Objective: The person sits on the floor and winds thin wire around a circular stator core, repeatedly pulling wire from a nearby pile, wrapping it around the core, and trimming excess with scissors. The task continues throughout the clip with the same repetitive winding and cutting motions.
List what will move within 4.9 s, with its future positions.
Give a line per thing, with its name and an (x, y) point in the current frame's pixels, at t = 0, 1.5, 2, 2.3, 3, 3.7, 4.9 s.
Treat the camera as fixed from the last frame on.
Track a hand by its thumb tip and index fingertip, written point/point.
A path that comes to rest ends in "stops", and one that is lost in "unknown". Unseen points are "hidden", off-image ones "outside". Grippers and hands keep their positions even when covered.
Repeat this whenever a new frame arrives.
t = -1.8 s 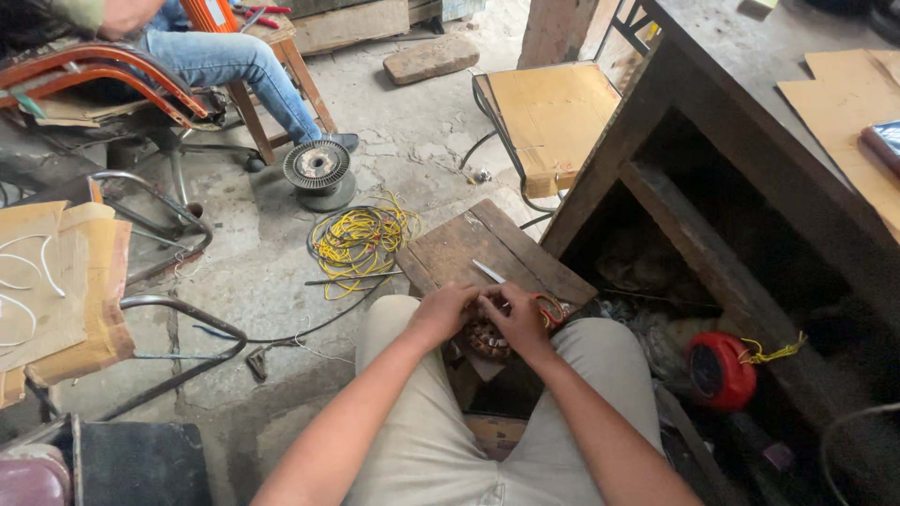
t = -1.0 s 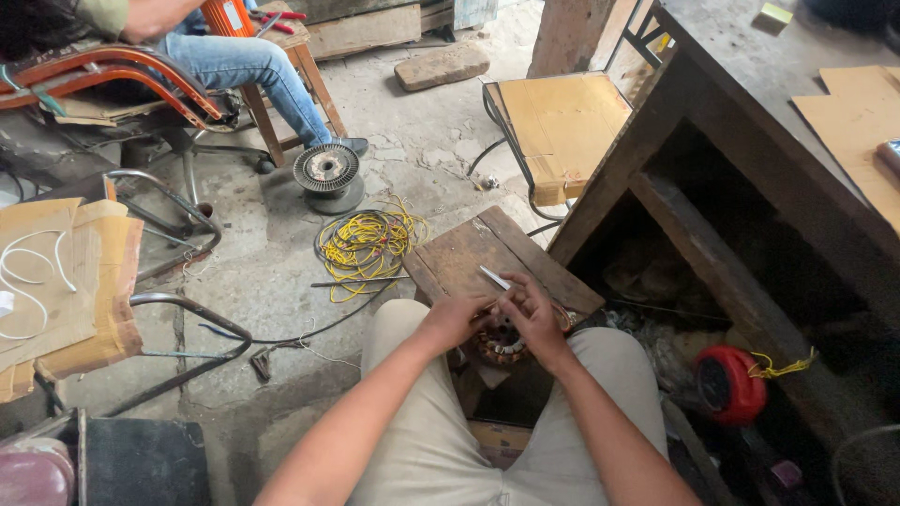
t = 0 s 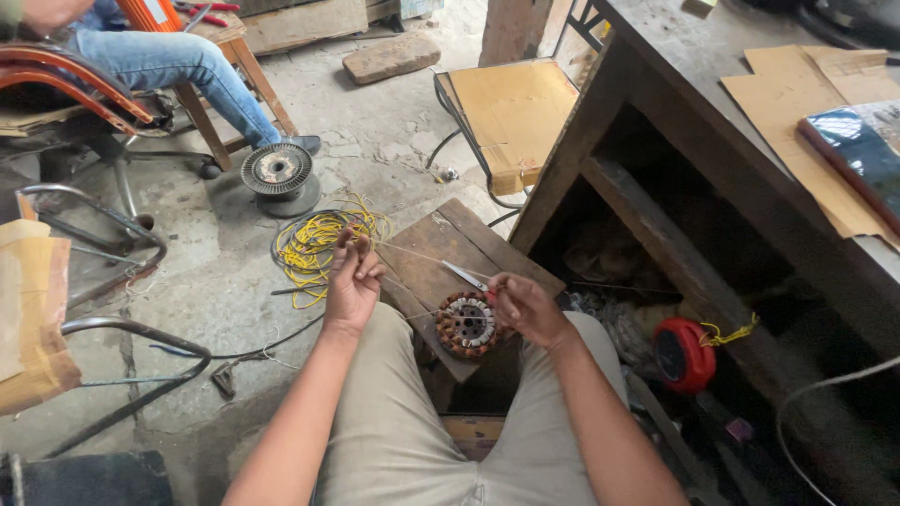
thin pale winding wire: (419, 256) (402, 306) hidden hidden hidden hidden hidden
left hand: (355, 247)/(351, 232) (317, 282)/(298, 284) (449, 344)/(445, 303) (451, 362)/(453, 296) (447, 337)/(454, 308) (440, 323)/(443, 311) (451, 312)/(442, 306)
right hand: (513, 280)/(493, 287) (456, 328)/(459, 319) (459, 325)/(463, 316) stops

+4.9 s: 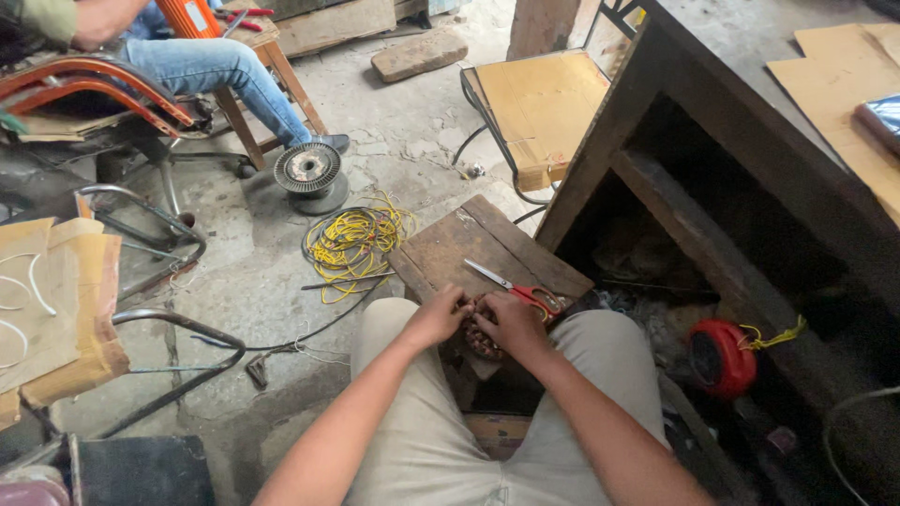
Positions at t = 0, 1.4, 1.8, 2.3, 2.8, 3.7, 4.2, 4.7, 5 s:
thin pale winding wire: hidden hidden (446, 307) (444, 314) (446, 263) (366, 289) (435, 310) (445, 310) (451, 310)
left hand: (470, 308)/(461, 302) (481, 320)/(477, 299) (447, 267)/(456, 272) (412, 256)/(419, 249) (380, 246)/(382, 234) (169, 220)/(194, 214) (299, 299)/(258, 282) (457, 322)/(458, 314) (434, 300)/(431, 293)
right hand: (476, 319)/(482, 308) (488, 292)/(492, 289) (473, 313)/(482, 304) (468, 323)/(472, 310) (514, 285)/(493, 307) (575, 260)/(573, 241) (482, 324)/(482, 313) stops

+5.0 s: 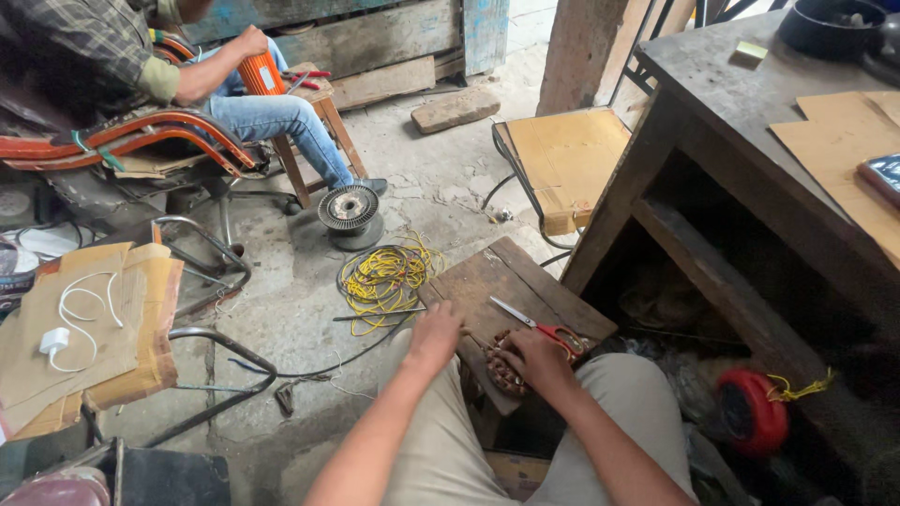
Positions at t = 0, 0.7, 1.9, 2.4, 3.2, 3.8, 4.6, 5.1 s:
thin pale winding wire: (475, 340) hidden hidden hidden hidden (491, 331) (506, 325) (468, 298)
left hand: (460, 329)/(457, 322) (488, 346)/(489, 333) (493, 351)/(497, 333) (497, 351)/(500, 339) (500, 357)/(499, 336) (494, 333)/(496, 326) (501, 339)/(498, 330) (447, 286)/(448, 284)
right hand: (502, 354)/(507, 346) (504, 356)/(507, 346) (502, 352)/(513, 349) (511, 344)/(515, 336) (504, 353)/(510, 343) (505, 341)/(507, 329) (514, 326)/(513, 313) (528, 324)/(506, 335)

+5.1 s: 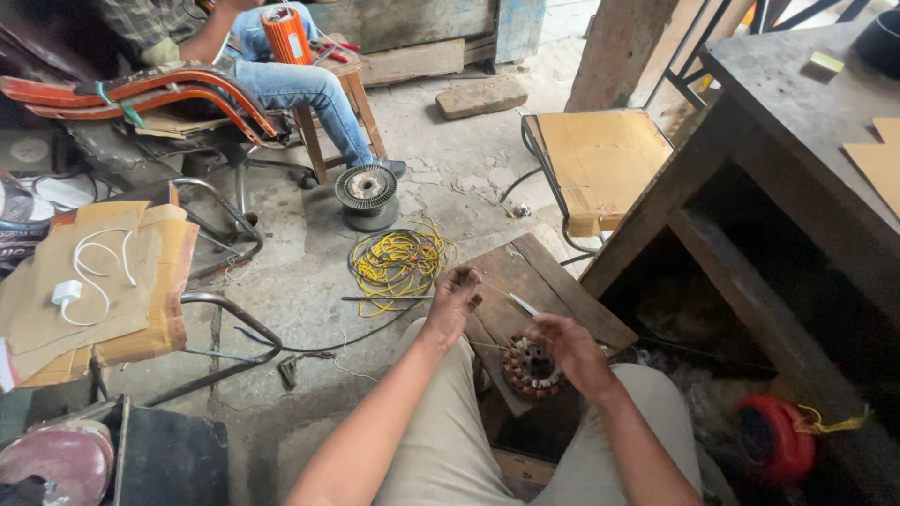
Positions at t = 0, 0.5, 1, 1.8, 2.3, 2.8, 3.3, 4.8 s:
thin pale winding wire: (495, 290) (502, 296) (533, 327) (505, 300) (482, 303) (524, 280) (529, 273) hidden
left hand: (474, 275)/(475, 273) (464, 274)/(464, 272) (531, 321)/(532, 294) (475, 275)/(480, 278) (428, 251)/(437, 260) (381, 241)/(392, 249) (354, 253)/(363, 251) (515, 353)/(525, 346)
right hand: (556, 323)/(532, 332) (562, 335)/(549, 343) (551, 333)/(539, 336) (544, 332)/(528, 338) (536, 353)/(532, 363) (645, 314)/(631, 323) (695, 301)/(683, 292) (531, 372)/(537, 361)

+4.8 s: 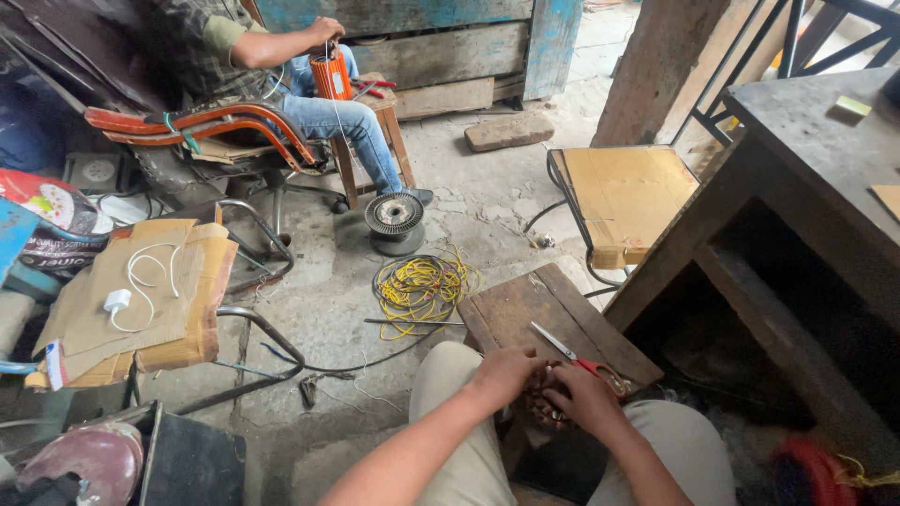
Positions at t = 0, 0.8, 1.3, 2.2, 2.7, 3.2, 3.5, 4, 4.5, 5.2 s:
thin pale winding wire: hidden hidden hidden hidden hidden (560, 355) (555, 352) (541, 351) (556, 342) (546, 316)
left hand: (532, 374)/(541, 368) (537, 377)/(536, 367) (535, 378)/(539, 372) (541, 363)/(535, 359) (542, 355)/(531, 352) (551, 377)/(549, 368) (546, 352)/(541, 362) (533, 326)/(539, 349) (524, 319)/(525, 344) (486, 290)/(495, 301)
right hand: (547, 394)/(553, 383) (548, 394)/(558, 383) (550, 394)/(555, 382) (543, 382)/(548, 372) (542, 381)/(546, 362) (569, 358)/(562, 351) (570, 353)/(555, 364) (555, 367)/(542, 375) (604, 349)/(579, 365) (601, 346)/(574, 362)

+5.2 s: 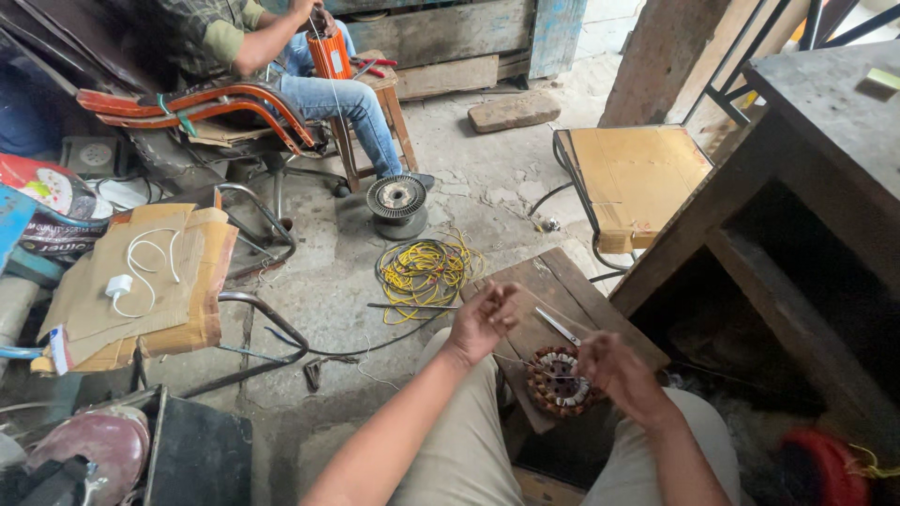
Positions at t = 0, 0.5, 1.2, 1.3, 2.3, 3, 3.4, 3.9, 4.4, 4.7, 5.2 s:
thin pale winding wire: (551, 308) (555, 295) (420, 261) (361, 233) (518, 349) hidden hidden hidden hidden (558, 341) (559, 347)
left hand: (489, 281)/(499, 292) (449, 264)/(465, 262) (330, 175)/(330, 160) (285, 169)/(287, 154) (497, 334)/(503, 331) (537, 357)/(539, 347) (542, 331)/(535, 304) (540, 371)/(546, 354) (539, 356)/(541, 345) (547, 361)/(545, 348) (552, 358)/(543, 356)
right hand: (607, 339)/(580, 355) (645, 337)/(621, 347) (736, 339)/(720, 321) (708, 323)/(691, 299) (544, 375)/(547, 365) (551, 373)/(557, 364) (545, 376)/(551, 359) (555, 368)/(562, 361) (557, 364)/(560, 355) (566, 356)/(567, 353) (566, 356)/(562, 351)

